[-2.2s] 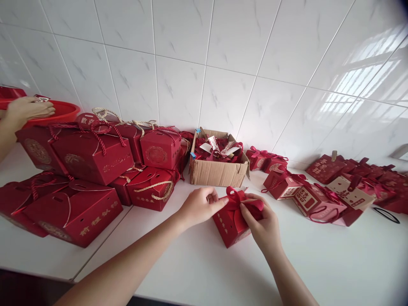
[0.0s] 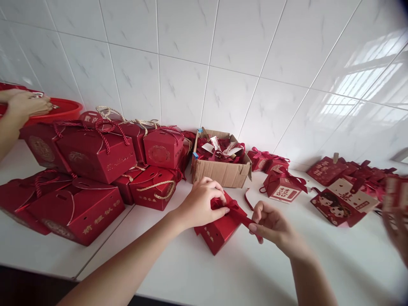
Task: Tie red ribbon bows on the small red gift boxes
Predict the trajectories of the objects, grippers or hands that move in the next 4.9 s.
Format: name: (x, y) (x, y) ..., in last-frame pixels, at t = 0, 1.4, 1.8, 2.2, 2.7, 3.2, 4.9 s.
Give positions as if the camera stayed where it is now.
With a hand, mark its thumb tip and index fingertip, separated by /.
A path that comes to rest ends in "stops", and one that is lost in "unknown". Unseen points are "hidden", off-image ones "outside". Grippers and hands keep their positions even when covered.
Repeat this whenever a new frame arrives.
red gift box with ribbon bow: (219, 226) (222, 227) (224, 229) (228, 232) (231, 231) (235, 230) (372, 242)
left hand: (229, 210)/(226, 208) (231, 203)/(225, 203) (234, 203)/(229, 205) (236, 209)/(235, 209) (240, 203)/(236, 208) (241, 214)/(235, 202) (229, 197)/(225, 194)
right hand: (251, 225)/(260, 223) (243, 205)/(239, 199) (242, 209)/(242, 212) (245, 211)/(242, 216) (244, 206)/(247, 219) (245, 203)/(243, 216) (342, 241)/(352, 232)

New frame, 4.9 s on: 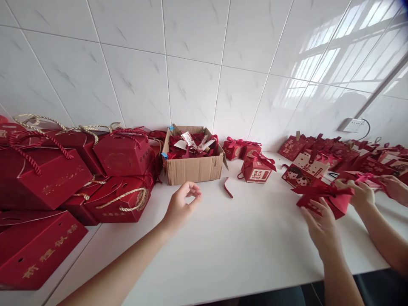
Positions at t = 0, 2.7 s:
left hand: (202, 194)/(199, 192) (187, 220)/(198, 212)

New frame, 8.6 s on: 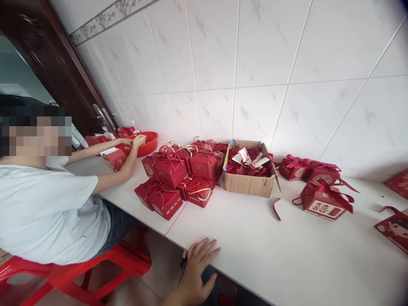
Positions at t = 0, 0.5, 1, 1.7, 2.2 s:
red gift box with gold lettering: (166, 201) (166, 201) (174, 211) (231, 216) (231, 216)
left hand: (209, 271)/(219, 249) (171, 212)/(150, 202) (178, 230)/(163, 215) (212, 235)/(213, 221) (211, 235)/(214, 224)

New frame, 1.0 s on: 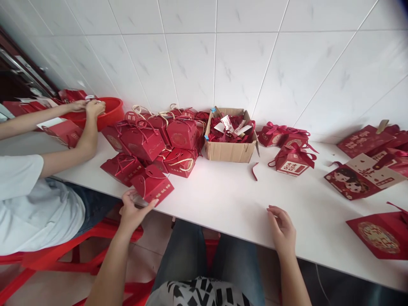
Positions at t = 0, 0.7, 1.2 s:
red gift box with gold lettering: (152, 186) (212, 184) (212, 184)
left hand: (158, 203)/(139, 193) (194, 203)/(195, 191) (194, 203)/(196, 194)
right hand: (270, 213)/(268, 213) (264, 181)/(260, 179) (245, 139)/(241, 142)

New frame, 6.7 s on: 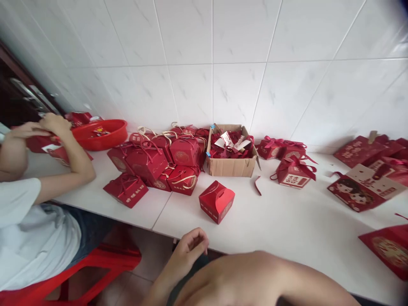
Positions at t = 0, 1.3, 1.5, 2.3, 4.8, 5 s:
long red satin ribbon: hidden hidden hidden hidden (307, 168) (321, 162)
left hand: (210, 239)/(206, 248) (229, 151)/(229, 144) (229, 154)/(225, 145) (243, 163)/(241, 166) (226, 191)/(234, 183) (234, 180)/(237, 168)

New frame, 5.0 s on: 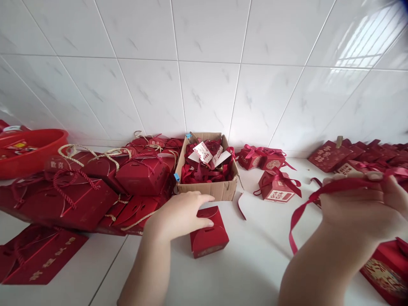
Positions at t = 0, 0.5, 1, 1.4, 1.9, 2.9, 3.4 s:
long red satin ribbon: (319, 192) (283, 208) (261, 229) (257, 230) (252, 228) (248, 227) (232, 241)
left hand: (212, 225)/(216, 200) (212, 218)/(208, 215) (207, 208)/(206, 211) (211, 210)/(208, 210) (213, 208)/(208, 212) (216, 210)/(213, 215) (212, 208)/(208, 209)
right hand: (376, 181)/(387, 182) (278, 195)/(277, 203) (260, 223)/(268, 232) (258, 226)/(264, 235) (253, 223)/(256, 231) (251, 225)/(254, 229) (243, 205)/(245, 217)

